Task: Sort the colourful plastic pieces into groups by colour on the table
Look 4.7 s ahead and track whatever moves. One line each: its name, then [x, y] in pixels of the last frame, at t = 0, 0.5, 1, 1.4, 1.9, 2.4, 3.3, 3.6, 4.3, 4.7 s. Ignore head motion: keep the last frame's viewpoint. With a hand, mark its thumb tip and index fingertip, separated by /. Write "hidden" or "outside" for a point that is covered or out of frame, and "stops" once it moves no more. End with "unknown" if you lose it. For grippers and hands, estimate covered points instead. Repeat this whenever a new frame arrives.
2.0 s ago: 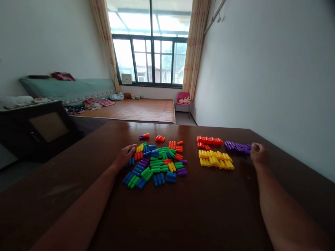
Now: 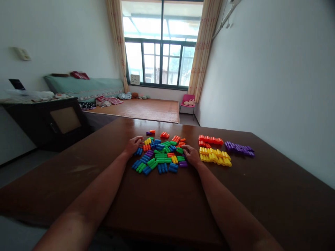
blue plastic piece: hidden hidden [172, 149] [172, 149] [172, 149] [172, 149] [172, 149] [171, 149] [186, 142] [248, 160]
left hand: [142, 140]/[143, 139] [145, 140]/[145, 142] [142, 140]/[144, 142] [141, 138]/[143, 141] [146, 146]/[149, 145] [142, 145]/[145, 144] stops
right hand: [183, 151]/[181, 148] [182, 153]/[179, 150] [179, 155]/[177, 154] [183, 150]/[182, 150] [186, 149]/[185, 149] [186, 150]/[186, 147] [180, 150]/[179, 148] [171, 150]/[170, 147] [188, 146]/[189, 141] [250, 162]/[252, 161]

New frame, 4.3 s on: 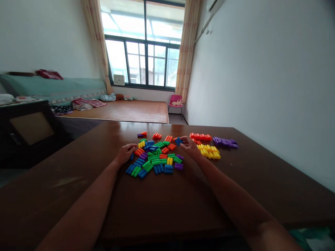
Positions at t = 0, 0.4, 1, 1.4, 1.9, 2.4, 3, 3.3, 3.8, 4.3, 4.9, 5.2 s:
blue plastic piece: [178, 141] [233, 152] [231, 151] stops
blue plastic piece: [150, 144] [150, 144] [150, 144] [150, 144] [150, 144] [150, 144] [154, 148] [168, 143] [235, 146] [232, 148] [229, 149] [229, 149]
right hand: [182, 144]/[182, 139] [235, 153]/[236, 152] [231, 152]/[234, 150] [232, 150]/[235, 150] [214, 144]/[212, 139] [165, 145]/[166, 142] [153, 151]/[152, 147] [169, 144]/[168, 140] [238, 146]/[240, 147] [235, 147]/[235, 148] [234, 146]/[235, 145] [193, 143]/[190, 140]

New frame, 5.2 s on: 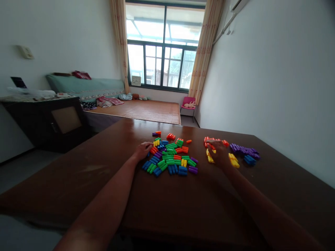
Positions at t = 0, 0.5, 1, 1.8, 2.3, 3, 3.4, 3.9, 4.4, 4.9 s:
blue plastic piece: [146, 153] [146, 153] [146, 153] [173, 138] [206, 148] [257, 162] stops
blue plastic piece: [183, 171] [183, 171] [183, 171] [183, 171] [183, 171] [183, 171] [183, 171] [186, 161] [267, 155] [257, 159]
left hand: [152, 146]/[154, 146] [149, 143]/[151, 143] [144, 138]/[146, 139] [149, 140]/[150, 143] stops
right hand: [210, 147]/[207, 143] [158, 148]/[155, 148] [175, 149]/[174, 149] [172, 142]/[172, 136] unknown

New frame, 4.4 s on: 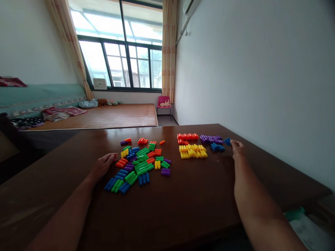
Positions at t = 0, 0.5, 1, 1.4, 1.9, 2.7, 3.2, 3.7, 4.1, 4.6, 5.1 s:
blue plastic piece: [227, 142] [221, 147] stops
blue plastic piece: [131, 156] [131, 156] [131, 156] [131, 156] [129, 156] [192, 150] [224, 147] [224, 147] [225, 150] stops
left hand: [115, 156]/[117, 155] [115, 156]/[117, 155] [113, 156]/[117, 155] [119, 160]/[123, 158] [117, 160]/[121, 160] [118, 158]/[120, 158] [117, 159]/[119, 158] [117, 160]/[119, 158] [117, 160]/[120, 159] stops
right hand: [229, 139]/[232, 142] [225, 144]/[225, 144] [229, 143]/[229, 143] [167, 146]/[166, 145] [127, 157]/[131, 155] unknown

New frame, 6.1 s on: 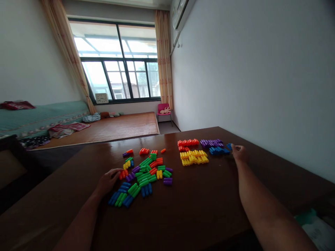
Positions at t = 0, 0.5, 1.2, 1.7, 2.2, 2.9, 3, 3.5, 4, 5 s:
blue plastic piece: [132, 163] [132, 163] [132, 163] [132, 163] [133, 161] [224, 149] [237, 147] [229, 150] [230, 153] [230, 153]
left hand: [121, 172]/[123, 171] [121, 173]/[123, 171] [124, 171]/[127, 164] [122, 171]/[126, 175] [122, 172]/[125, 176] [121, 171]/[125, 172] [121, 170]/[125, 171] [120, 170]/[123, 170] stops
right hand: [231, 145]/[234, 148] [227, 145]/[231, 150] [228, 144]/[226, 140] [142, 166]/[139, 166] [133, 165]/[132, 161] unknown

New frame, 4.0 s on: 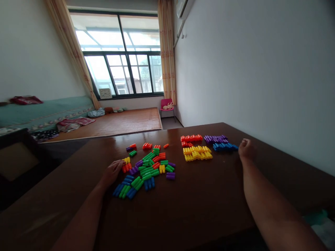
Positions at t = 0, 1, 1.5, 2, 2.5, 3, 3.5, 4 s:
blue plastic piece: [149, 183] [149, 183] [149, 183] [152, 178] [200, 131] [219, 139] [234, 145] [235, 145]
right hand: [244, 142]/[243, 140] [143, 165]/[140, 163] [138, 182]/[140, 181] [156, 182]/[150, 179] [204, 130]/[205, 130] unknown

